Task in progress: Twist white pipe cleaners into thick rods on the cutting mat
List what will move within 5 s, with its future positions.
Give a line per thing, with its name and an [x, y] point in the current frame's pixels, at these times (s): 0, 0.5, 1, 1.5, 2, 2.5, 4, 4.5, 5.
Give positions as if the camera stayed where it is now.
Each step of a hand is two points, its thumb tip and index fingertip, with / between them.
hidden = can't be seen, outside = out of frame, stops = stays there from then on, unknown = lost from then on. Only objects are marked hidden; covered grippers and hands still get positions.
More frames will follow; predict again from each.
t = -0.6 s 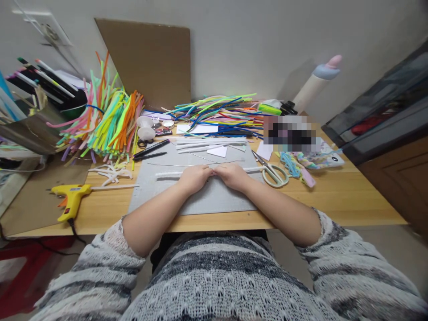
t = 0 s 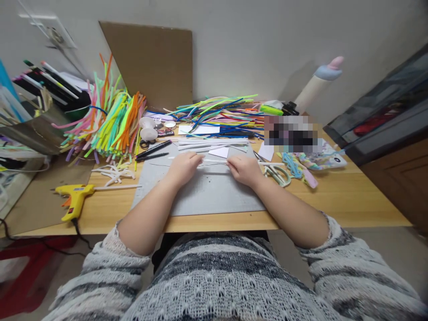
thick white pipe cleaner: [214, 161] [212, 159] [214, 162] [222, 170] [218, 172] [213, 155] [186, 161] [191, 159] [192, 153]
left hand: [201, 162]/[204, 159] [194, 158]/[194, 161] [205, 162]/[205, 163] [212, 171]/[211, 171] [210, 173]/[208, 175] [188, 157]/[188, 158] [122, 142]/[145, 132] [136, 141]/[139, 144] [193, 156]/[191, 146]
right hand: [227, 164]/[227, 166] [230, 161]/[229, 161] [223, 164]/[220, 162] [217, 172]/[215, 171] [216, 174]/[213, 174] [238, 154]/[237, 156] [229, 171]/[230, 174] [228, 167]/[228, 171] [228, 165]/[223, 165]

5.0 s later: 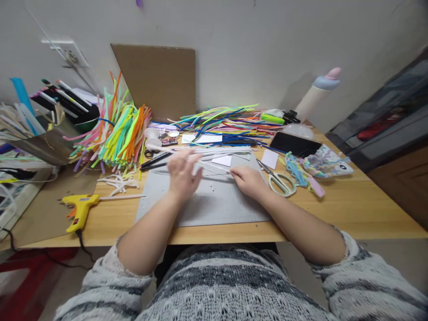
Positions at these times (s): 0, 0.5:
thick white pipe cleaner: [195, 161] [180, 169]
left hand: [197, 165]/[194, 156] [211, 180]/[217, 180]
right hand: [232, 174]/[226, 173] [227, 184]/[226, 190]

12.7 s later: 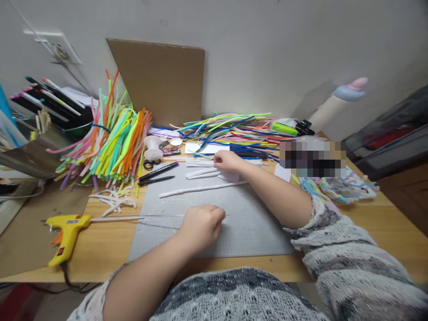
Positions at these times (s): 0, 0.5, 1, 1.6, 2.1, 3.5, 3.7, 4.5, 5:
thin metal wire: [167, 220] [164, 216] [159, 212] [162, 210] [162, 219] [165, 232] [164, 232] [162, 232] [161, 239]
white pipe cleaner: [217, 160] [225, 157] [263, 201] [258, 217] [262, 204] [259, 212] [256, 212] stops
left hand: [218, 219]/[219, 223] [216, 208]/[220, 211] [220, 207]/[219, 203] [221, 206]/[220, 203] [224, 217]/[223, 215] [225, 209]/[222, 211] [224, 210]/[222, 210] [226, 212]/[223, 214] [223, 210]/[225, 212]
right hand: [217, 165]/[216, 165] [222, 156]/[214, 154] [258, 204]/[251, 203] [232, 211]/[224, 204] [247, 200]/[241, 197] [236, 212]/[234, 210] [237, 210]/[234, 209] [232, 213]/[228, 212] [234, 210]/[230, 206]

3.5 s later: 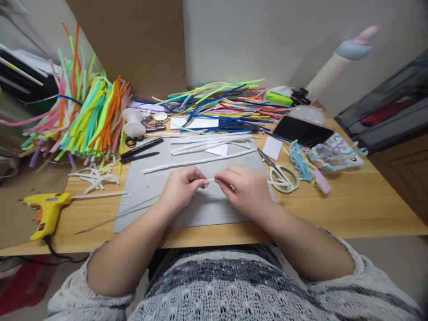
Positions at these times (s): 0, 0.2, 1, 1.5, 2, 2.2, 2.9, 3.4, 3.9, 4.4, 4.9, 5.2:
thin metal wire: [144, 204] [143, 204] [141, 204] [139, 211] [140, 202] [141, 202] [138, 204] [138, 202] [137, 197] stops
white pipe cleaner: [241, 181] [238, 181] [239, 181] [236, 179] [227, 177] [227, 176] [222, 175] [221, 176] [221, 176] [220, 176] [221, 177] [225, 184]
left hand: [207, 181]/[205, 183] [207, 182]/[205, 182] [208, 184]/[207, 186] [205, 181]/[208, 183] [204, 187]/[207, 190] [205, 187]/[207, 190] [198, 187]/[203, 189] [196, 186]/[202, 188] [196, 186]/[200, 187] [195, 185]/[200, 187] [197, 185]/[201, 188] [193, 183]/[198, 185]
right hand: [218, 181]/[216, 181] [218, 180]/[216, 180] [214, 184]/[211, 184] [215, 180]/[213, 177] [218, 180]/[217, 180] [219, 178]/[213, 178] [214, 178]/[210, 178] [215, 180]/[210, 178] [215, 181]/[210, 178] [217, 181]/[211, 178] [217, 181]/[211, 180] [213, 194]/[210, 195]

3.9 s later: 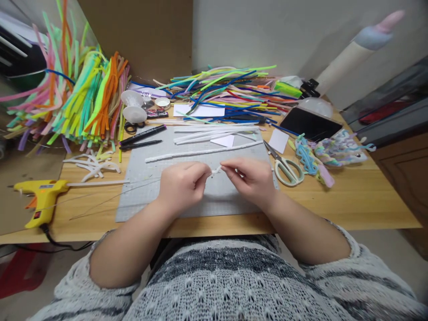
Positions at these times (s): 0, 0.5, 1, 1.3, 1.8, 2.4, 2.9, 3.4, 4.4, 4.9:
thin metal wire: [142, 185] [142, 184] [144, 182] [143, 183] [144, 183] [145, 183] [148, 183] [150, 181] [148, 184] [148, 184]
white pipe cleaner: [231, 167] [230, 167] [231, 167] [235, 175] [235, 173] [235, 174] [232, 175] [229, 174] stops
right hand: [225, 171]/[220, 168] [227, 171]/[220, 168] [227, 171]/[220, 170] [223, 184]/[218, 186] [222, 179]/[217, 181] [220, 179]/[218, 183] [220, 177]/[218, 180] [221, 175]/[219, 177] [225, 185]/[219, 184] [225, 184]/[219, 184]

